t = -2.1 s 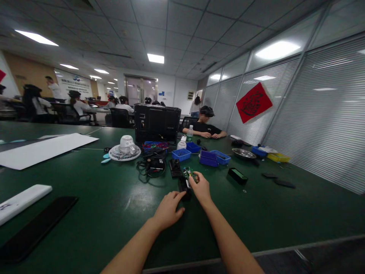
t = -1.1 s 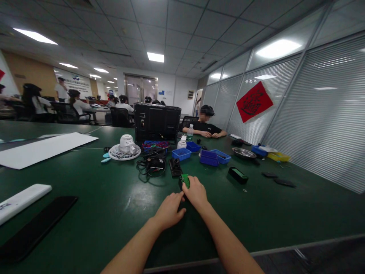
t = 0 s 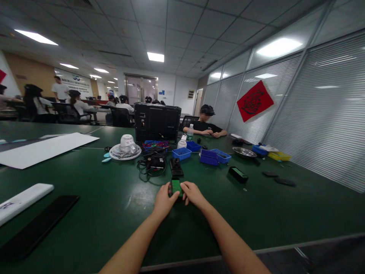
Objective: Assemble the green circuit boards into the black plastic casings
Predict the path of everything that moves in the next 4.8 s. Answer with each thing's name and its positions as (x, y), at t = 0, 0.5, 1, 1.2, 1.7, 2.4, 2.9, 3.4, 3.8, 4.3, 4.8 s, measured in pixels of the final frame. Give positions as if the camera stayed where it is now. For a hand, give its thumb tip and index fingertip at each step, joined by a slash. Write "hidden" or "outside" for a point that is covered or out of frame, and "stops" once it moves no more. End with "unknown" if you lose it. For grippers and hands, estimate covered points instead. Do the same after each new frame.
green circuit board: (176, 187) (165, 188) (119, 189) (108, 189) (113, 189) (172, 191) (177, 188) hidden hidden hidden (203, 184)
black plastic casing: (175, 189) (165, 189) (120, 191) (110, 190) (115, 190) (172, 191) (176, 189) (193, 183) (193, 182) (202, 184) (205, 171)
left hand: (176, 192)/(170, 183) (164, 198)/(163, 182) (120, 198)/(114, 185) (112, 195)/(101, 182) (118, 196)/(107, 196) (176, 204)/(167, 189) (176, 205)/(173, 188) (174, 202)/(174, 189) (174, 201)/(174, 191) stops
right hand: (181, 184)/(179, 189) (180, 184)/(179, 188) (179, 187)/(179, 190) (179, 188)/(179, 190) (181, 186)/(180, 188) (182, 185)/(181, 187) (175, 192)/(178, 179) (198, 180)/(198, 179) (191, 182)/(196, 177) (203, 176)/(206, 184) (204, 174)/(209, 175)

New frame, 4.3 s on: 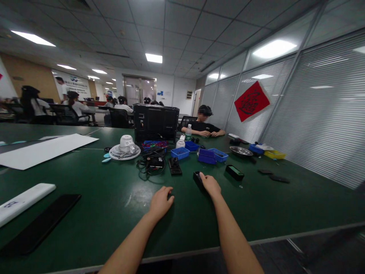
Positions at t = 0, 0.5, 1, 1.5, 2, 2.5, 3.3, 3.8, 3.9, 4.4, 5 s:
green circuit board: hidden (200, 180) (200, 180) (200, 180) (193, 178) (192, 179) (182, 170) (178, 173) (178, 173) (178, 175) (177, 178)
black plastic casing: (200, 181) (202, 169) (184, 178) (178, 180) stops
left hand: (172, 197)/(173, 189) (172, 197)/(174, 190) (171, 196)/(172, 189) (171, 196)/(172, 190) (172, 196)/(173, 190) (173, 197)/(174, 185) (172, 197)/(174, 187) (172, 197)/(174, 188) (172, 197)/(174, 188) (172, 197)/(174, 188) (170, 192)/(168, 182)
right hand: (200, 174)/(203, 181) (201, 172)/(206, 172) (185, 181)/(187, 175) (182, 181)/(182, 179) (194, 178)/(197, 178) (192, 182)/(196, 184) (182, 172)/(184, 168) (179, 175)/(181, 171) (178, 175)/(181, 171) (178, 176)/(180, 173) (177, 180)/(178, 176)

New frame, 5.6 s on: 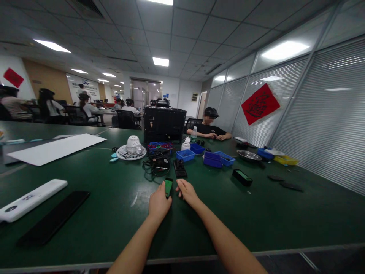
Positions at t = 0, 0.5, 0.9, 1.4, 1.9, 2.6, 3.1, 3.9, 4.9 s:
green circuit board: (168, 188) (139, 189) (120, 184) (139, 187) (174, 190) hidden hidden hidden hidden
black plastic casing: (168, 190) (140, 190) (122, 185) (140, 189) (174, 191) (194, 185) (200, 182) (206, 184) (197, 174)
left hand: (169, 197)/(165, 182) (140, 197)/(134, 184) (124, 190)/(115, 180) (142, 195)/(135, 183) (178, 201)/(172, 185) (172, 190)/(170, 180) (173, 190)/(171, 182) stops
right hand: (178, 182)/(175, 182) (179, 184)/(178, 189) (178, 187)/(178, 191) (178, 187)/(178, 191) (184, 182)/(182, 185) (194, 182)/(195, 179) (196, 182)/(201, 176) (205, 177)/(209, 182) (197, 174)/(199, 172)

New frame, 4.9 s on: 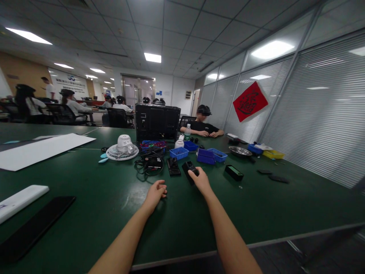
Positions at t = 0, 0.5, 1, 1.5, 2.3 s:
green circuit board: hidden (206, 182) (201, 180) stops
black plastic casing: (190, 171) (189, 180) (188, 183) stops
right hand: (190, 171)/(193, 169) (189, 180)/(188, 175) (195, 173)/(195, 173) (199, 176)/(204, 183) (202, 181)/(204, 177)

